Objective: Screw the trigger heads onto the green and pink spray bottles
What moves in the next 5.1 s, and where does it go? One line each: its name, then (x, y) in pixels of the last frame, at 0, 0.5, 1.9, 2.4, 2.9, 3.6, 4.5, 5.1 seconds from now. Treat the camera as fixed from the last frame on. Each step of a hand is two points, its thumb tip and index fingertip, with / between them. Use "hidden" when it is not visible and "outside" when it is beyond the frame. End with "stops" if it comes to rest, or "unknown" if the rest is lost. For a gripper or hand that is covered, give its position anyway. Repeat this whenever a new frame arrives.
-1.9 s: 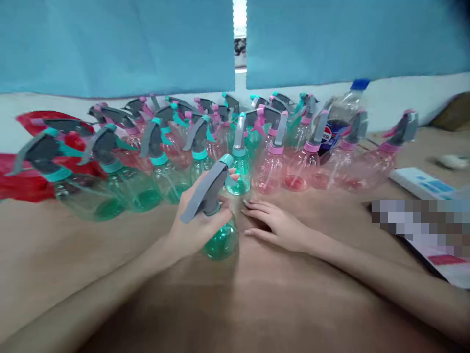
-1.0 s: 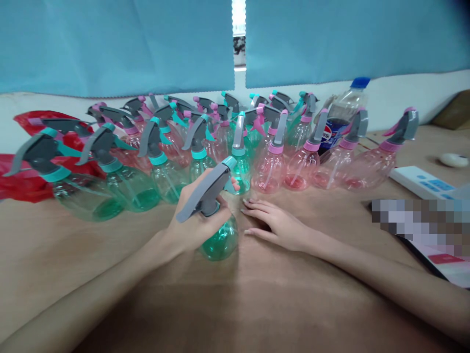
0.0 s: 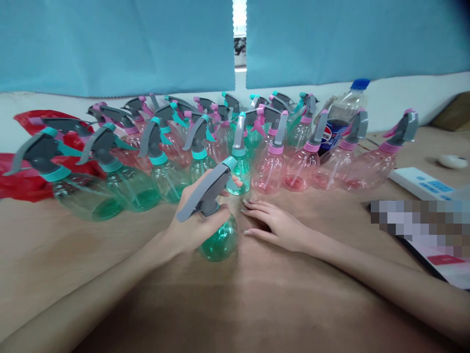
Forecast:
green spray bottle with grey trigger head: (215, 220) (215, 219) (31, 287) (35, 236) (37, 205) (26, 198) stops
green spray bottle with grey trigger head: (76, 186) (76, 186) (76, 186) (76, 186) (80, 198) (67, 228) (193, 252) (203, 238)
left hand: (227, 206)/(233, 188) (231, 205)/(236, 174) (47, 294)/(40, 261) unknown

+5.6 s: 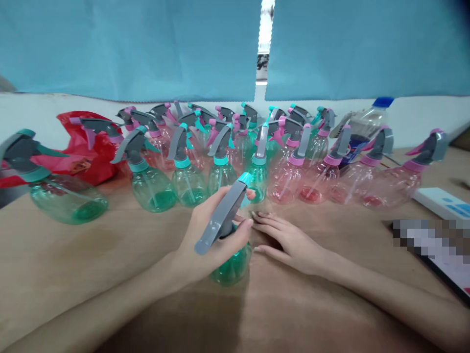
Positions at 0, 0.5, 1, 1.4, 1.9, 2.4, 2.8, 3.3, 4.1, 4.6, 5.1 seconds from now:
green spray bottle with grey trigger head: (228, 241) (232, 239) (230, 241) (228, 240) (229, 228) (229, 229) (229, 228) (229, 229) stops
left hand: (247, 221)/(253, 195) (245, 221)/(252, 196) (243, 224)/(251, 210) (242, 220)/(249, 208) (241, 211)/(244, 181) (243, 209)/(246, 181) (242, 213)/(246, 181) (241, 215)/(248, 184) (239, 217)/(246, 201) (237, 215)/(245, 200) (240, 216)/(249, 188)

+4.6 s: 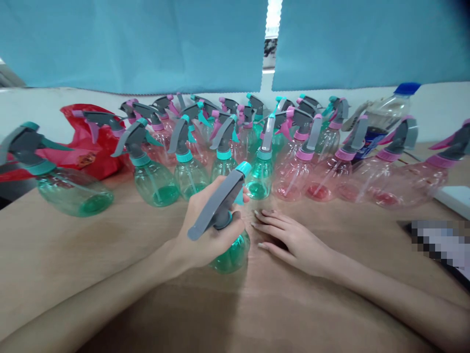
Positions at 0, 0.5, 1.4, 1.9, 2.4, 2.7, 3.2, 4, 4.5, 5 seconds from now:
left hand: (238, 212)/(248, 196) (242, 213)/(252, 184) (245, 211)/(251, 180) (247, 209)/(253, 181) (243, 214)/(255, 183) (239, 216)/(247, 202) (237, 212)/(246, 200) (243, 210)/(246, 184) (244, 211)/(244, 188) (242, 210)/(244, 190)

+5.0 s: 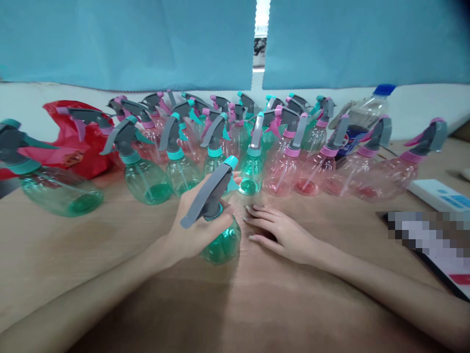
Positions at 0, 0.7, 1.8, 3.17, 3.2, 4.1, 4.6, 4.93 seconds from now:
left hand: (231, 205)/(233, 186) (238, 208)/(244, 173) (229, 215)/(238, 198) (232, 212)/(243, 183) (232, 212)/(243, 182) (234, 212)/(244, 185) (229, 215)/(237, 198) (227, 219)/(232, 204)

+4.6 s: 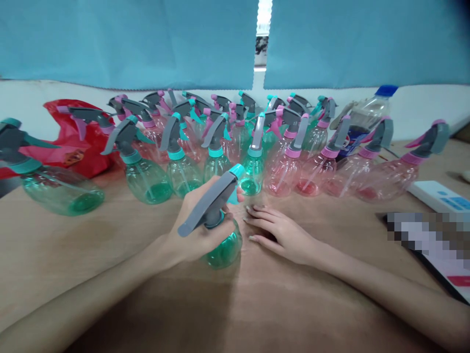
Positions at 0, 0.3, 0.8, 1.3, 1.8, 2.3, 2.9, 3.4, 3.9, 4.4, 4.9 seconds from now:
green spray bottle with grey trigger head: (219, 227) (216, 230) (216, 227) (217, 226) (213, 230) (114, 238) (94, 196) (101, 185) (95, 186) (95, 179) (95, 179)
green spray bottle with grey trigger head: (142, 171) (142, 171) (142, 171) (142, 171) (142, 171) (142, 171) (142, 171) (140, 180) (144, 180) (140, 192) (162, 236)
left hand: (230, 217)/(238, 200) (228, 221)/(233, 206) (226, 218)/(238, 189) (228, 218)/(235, 183) (220, 219)/(223, 182) (115, 232)/(98, 199) (98, 193)/(86, 182) (106, 182)/(89, 171) (99, 190)/(75, 170) (89, 240)/(81, 219) (167, 232)/(154, 189)
right hand: (253, 241)/(243, 223) (253, 241)/(244, 223) (253, 240)/(243, 223) (252, 240)/(243, 223) (217, 275)/(222, 225) (106, 281)/(133, 219) (126, 205)/(143, 182) (120, 188)/(143, 163) (126, 186)/(146, 171) (118, 203)/(141, 181) (147, 264)/(169, 236)

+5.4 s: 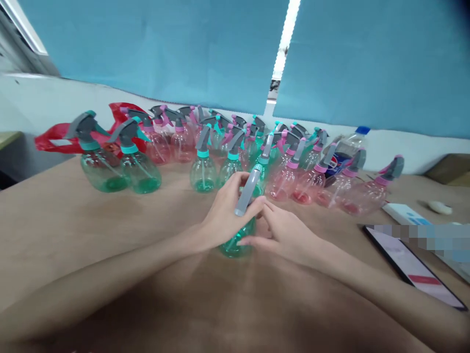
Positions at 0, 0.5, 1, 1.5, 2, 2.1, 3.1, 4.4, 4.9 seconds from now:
green spray bottle with grey trigger head: (240, 220) (241, 222) (239, 214) (234, 203) stops
left hand: (261, 198)/(255, 186) (252, 203)/(261, 191) (249, 197)/(251, 192) (246, 188)/(251, 177) (248, 189)/(252, 178) (248, 189)/(252, 178) (249, 188)/(252, 179) (245, 190)/(250, 180) (245, 191)/(247, 183)
right hand: (240, 242)/(245, 215) (260, 251)/(256, 217) (260, 244)/(255, 215) unknown

